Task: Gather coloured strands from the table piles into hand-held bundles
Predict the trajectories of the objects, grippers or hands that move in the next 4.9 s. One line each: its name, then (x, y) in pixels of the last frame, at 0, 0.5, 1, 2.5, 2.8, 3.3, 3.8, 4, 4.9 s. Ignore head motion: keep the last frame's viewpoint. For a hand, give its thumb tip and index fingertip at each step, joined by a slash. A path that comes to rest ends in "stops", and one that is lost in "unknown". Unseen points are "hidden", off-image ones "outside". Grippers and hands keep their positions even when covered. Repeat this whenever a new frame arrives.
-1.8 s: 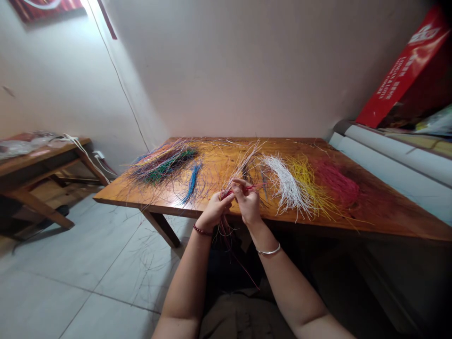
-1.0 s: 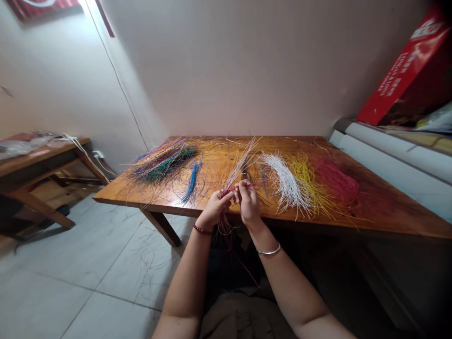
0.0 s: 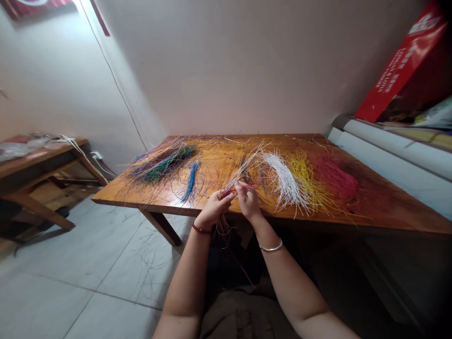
mixed-colour strand bundle: (230, 185) (228, 188) (227, 187) (234, 180) (230, 182) (221, 180) (204, 180) stops
small bunch of red strands: (240, 186) (238, 187) (240, 181) (253, 164) (254, 161) (255, 154) (283, 136) (282, 140) (268, 155)
left hand: (236, 195)/(230, 201) (233, 194)/(226, 201) (231, 194)/(225, 199) (231, 189)/(225, 197) (229, 187)/(225, 197) (220, 182)/(216, 193) (205, 181)/(204, 191) (203, 181)/(203, 191) (205, 180)/(208, 188)
right hand: (237, 183)/(237, 194) (240, 183)/(236, 191) (245, 175)/(242, 185) (262, 149)/(270, 161) (269, 142)/(276, 156) (280, 130)/(286, 146) (300, 120)/(304, 138) (299, 120)/(304, 138) (289, 134)/(290, 151)

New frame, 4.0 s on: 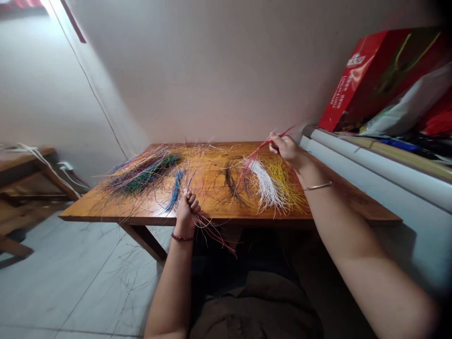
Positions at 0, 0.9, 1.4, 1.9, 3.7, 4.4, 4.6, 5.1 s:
small bunch of red strands: (258, 149) (247, 162) (229, 158) (241, 152) hidden hidden hidden hidden
left hand: (188, 189)/(189, 199) (190, 189)/(193, 196) (192, 190)/(202, 199) (199, 191)/(199, 198) stops
right hand: (271, 133)/(276, 147) (264, 144)/(265, 158) (249, 145)/(249, 159) (261, 141)/(263, 156) unknown

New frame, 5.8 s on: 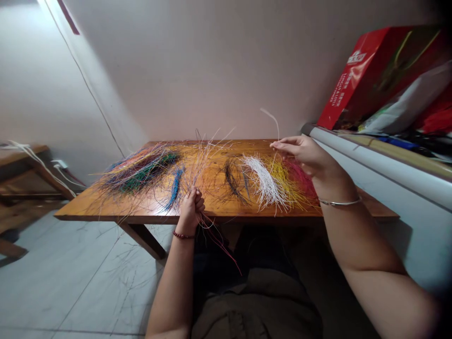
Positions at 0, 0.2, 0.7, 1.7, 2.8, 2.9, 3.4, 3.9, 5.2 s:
single white strand: (275, 121) (267, 148) (267, 178) (265, 248) hidden hidden hidden hidden hidden
right hand: (273, 145)/(271, 147) (267, 160)/(268, 160) (284, 167)/(278, 171) (287, 256)/(280, 259) (271, 164)/(272, 161) (275, 182)/(266, 182) (231, 249)/(232, 227) (217, 240)/(217, 232) (256, 191)/(258, 200)

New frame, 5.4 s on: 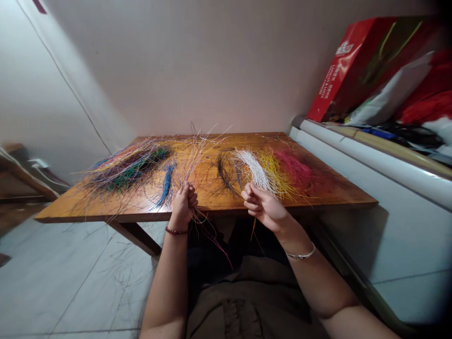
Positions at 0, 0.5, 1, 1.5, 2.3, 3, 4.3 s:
mixed-colour strand bundle: (186, 184) (183, 185) (167, 191) (179, 184) (187, 183) (188, 181) (184, 183)
left hand: (189, 184)/(191, 190) (184, 184)/(187, 191) (163, 189)/(169, 197) (183, 183)/(184, 191) (190, 180)/(194, 185) (191, 181)/(194, 187) (188, 182)/(189, 189)
right hand: (251, 185)/(251, 194) (252, 187)/(246, 189) (208, 154)/(203, 153) (202, 164)/(198, 158) (217, 153)/(216, 156) (254, 165)/(258, 165) (222, 150)/(220, 153)

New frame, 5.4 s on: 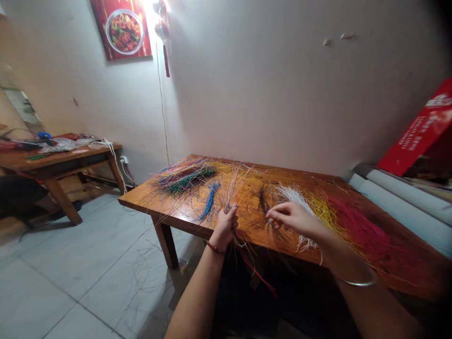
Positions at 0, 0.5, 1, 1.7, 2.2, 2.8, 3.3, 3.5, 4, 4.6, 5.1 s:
left hand: (239, 204)/(234, 211) (241, 205)/(237, 210) (239, 204)/(238, 209) (230, 201)/(235, 209) (238, 203)/(241, 210) (236, 200)/(235, 206) (239, 202)/(236, 206) stops
right hand: (270, 211)/(268, 217) (290, 196)/(295, 197) (242, 213)/(244, 219) (245, 194)/(243, 193) (240, 192)/(238, 193) (245, 194)/(243, 196) (254, 193)/(251, 189) (254, 195)/(250, 189) (259, 190)/(256, 190) (268, 187)/(265, 187) (266, 187)/(264, 187)

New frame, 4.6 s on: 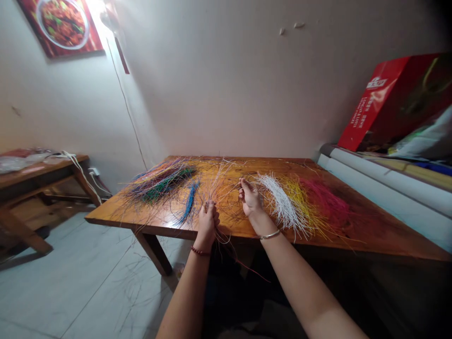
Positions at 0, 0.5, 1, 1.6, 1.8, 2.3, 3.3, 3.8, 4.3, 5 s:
right hand: (242, 182)/(240, 182) (239, 182)/(239, 182) (225, 192)/(221, 198) (230, 191)/(228, 189) (229, 188)/(226, 192) (225, 193)/(225, 192) (227, 193)/(226, 191) (226, 194)/(224, 194) (227, 193)/(225, 194) (228, 190)/(228, 191)

